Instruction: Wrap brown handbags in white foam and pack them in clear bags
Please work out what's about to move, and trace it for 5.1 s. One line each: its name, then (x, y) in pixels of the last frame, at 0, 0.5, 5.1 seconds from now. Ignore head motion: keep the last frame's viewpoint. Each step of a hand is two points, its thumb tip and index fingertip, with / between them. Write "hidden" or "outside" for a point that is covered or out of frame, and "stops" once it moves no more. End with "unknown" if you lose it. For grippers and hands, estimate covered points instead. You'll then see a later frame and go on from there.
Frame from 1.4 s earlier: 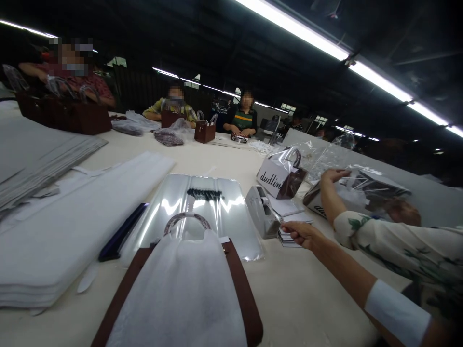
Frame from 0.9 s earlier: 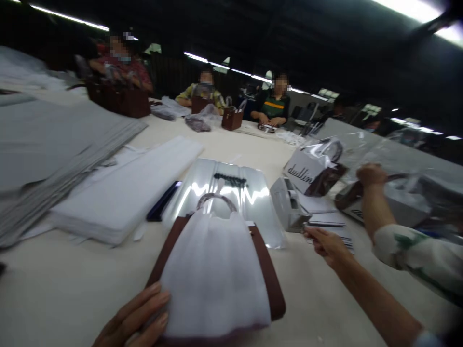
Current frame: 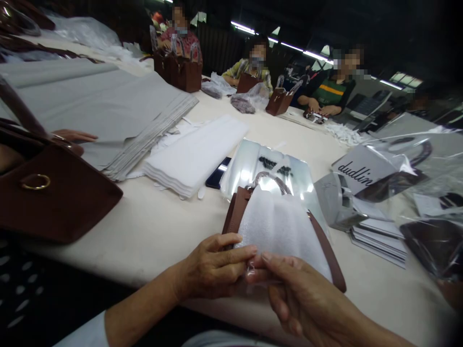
brown handbag wrapped in white foam: (281, 236) (284, 241) (343, 237)
left hand: (242, 277)/(247, 269) (243, 279)/(244, 270) (321, 201)/(317, 196)
right hand: (258, 252)/(252, 265) (270, 268)/(263, 267) unknown

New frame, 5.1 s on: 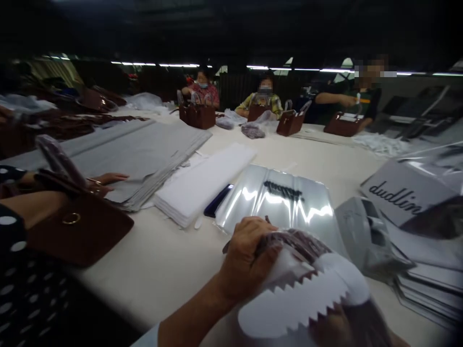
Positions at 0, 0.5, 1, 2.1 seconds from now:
brown handbag wrapped in white foam: (304, 299) (292, 301) (290, 318) (289, 325)
left hand: (281, 246)/(285, 238) (275, 245)/(282, 237) (266, 285)/(259, 254) outside/(292, 331)

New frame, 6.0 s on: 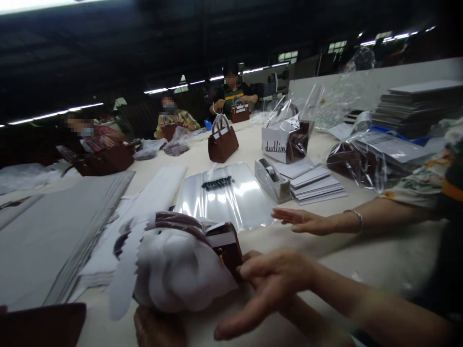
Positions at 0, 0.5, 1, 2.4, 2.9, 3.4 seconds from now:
brown handbag wrapped in white foam: (184, 265) (182, 265) (235, 245) (239, 243) stops

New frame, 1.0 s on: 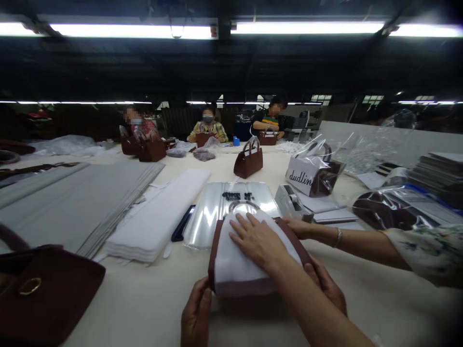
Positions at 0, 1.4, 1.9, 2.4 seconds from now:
left hand: (209, 289)/(212, 279) (217, 292)/(221, 276) (194, 283)/(198, 264) (203, 262)/(211, 248)
right hand: (235, 237)/(227, 228) (290, 220)/(290, 216) (351, 261)/(332, 246) (328, 245)/(311, 235)

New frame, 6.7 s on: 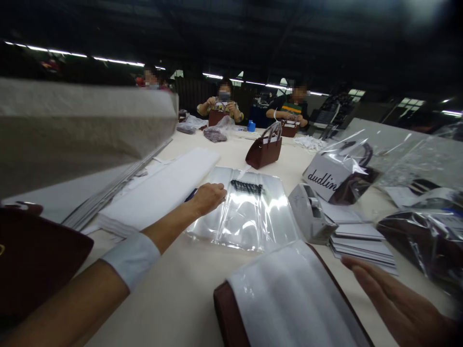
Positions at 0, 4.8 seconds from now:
clear plastic bag with dark print: (245, 210) (260, 208)
left hand: (225, 199)/(221, 200) (233, 209)/(233, 209)

